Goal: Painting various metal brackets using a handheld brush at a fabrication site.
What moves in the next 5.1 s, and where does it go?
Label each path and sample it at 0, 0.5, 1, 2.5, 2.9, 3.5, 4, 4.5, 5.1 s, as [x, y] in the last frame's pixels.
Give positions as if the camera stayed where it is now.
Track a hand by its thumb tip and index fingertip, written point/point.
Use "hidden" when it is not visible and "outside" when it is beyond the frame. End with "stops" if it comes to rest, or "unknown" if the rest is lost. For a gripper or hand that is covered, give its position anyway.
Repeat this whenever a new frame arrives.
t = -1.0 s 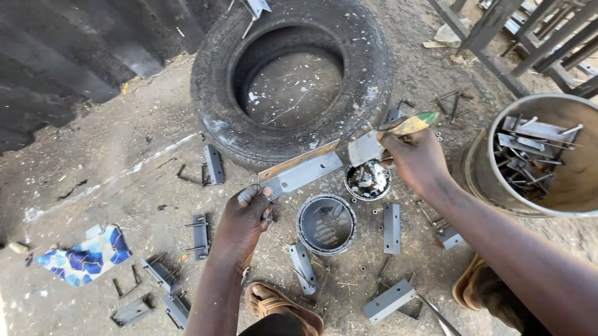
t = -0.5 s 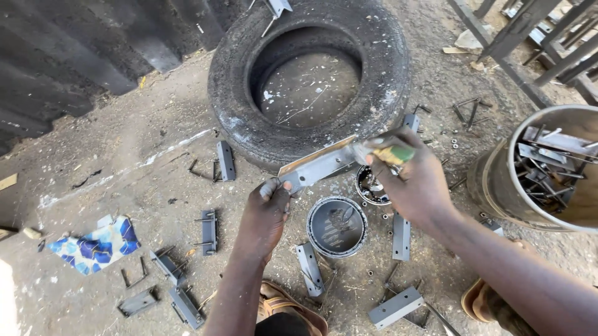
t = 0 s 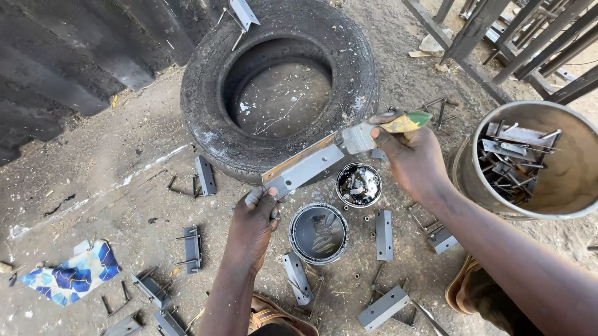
grey metal angle bracket: [303, 165] [314, 163] [332, 166] [346, 186] [349, 185] [346, 183] [340, 176] [332, 170] [317, 156]
paintbrush with yellow and green handle: [385, 129] [390, 134] [352, 177] [363, 156] [367, 154] [362, 163] [376, 151] [373, 152] [406, 119]
left hand: [275, 189]/[287, 193] [286, 186]/[296, 189] [301, 184]/[313, 191] [318, 188]/[322, 203] [319, 186]/[319, 200] [317, 184]/[317, 199] [306, 182]/[308, 195] [299, 181]/[297, 193] [286, 178]/[281, 189]
right hand: [374, 136]/[367, 125] [376, 156]/[367, 146] [350, 186]/[336, 175] [367, 170]/[359, 158] [371, 166]/[368, 150] [362, 171]/[353, 164] [371, 168]/[362, 155] [378, 157]/[371, 143] [394, 135]/[391, 120]

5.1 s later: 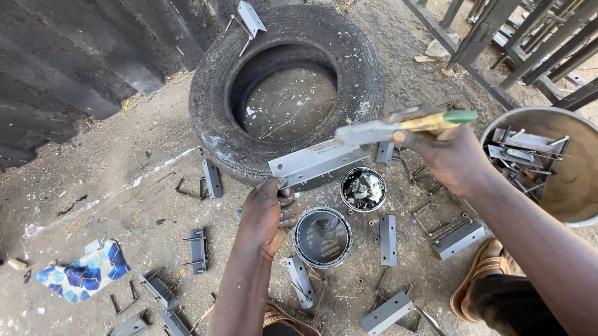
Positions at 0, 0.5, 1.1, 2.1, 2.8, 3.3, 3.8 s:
grey metal angle bracket: [317, 161] [314, 159] [324, 160] [334, 161] [336, 153] [339, 160] [333, 156]
paintbrush with yellow and green handle: [405, 126] [410, 126] [403, 121] [372, 142] [404, 122] [398, 125] [387, 125]
left hand: [287, 183]/[282, 194] [280, 178]/[279, 194] [293, 185]/[290, 193] [315, 183]/[318, 192] [312, 182]/[314, 191] [315, 181]/[316, 191] [307, 177]/[310, 188]
right hand: [393, 142]/[390, 128] [407, 136]/[396, 128] [399, 142]/[395, 137] [363, 157]/[365, 141] [391, 139]/[389, 133] [389, 141]/[384, 129] [378, 141]/[380, 123]

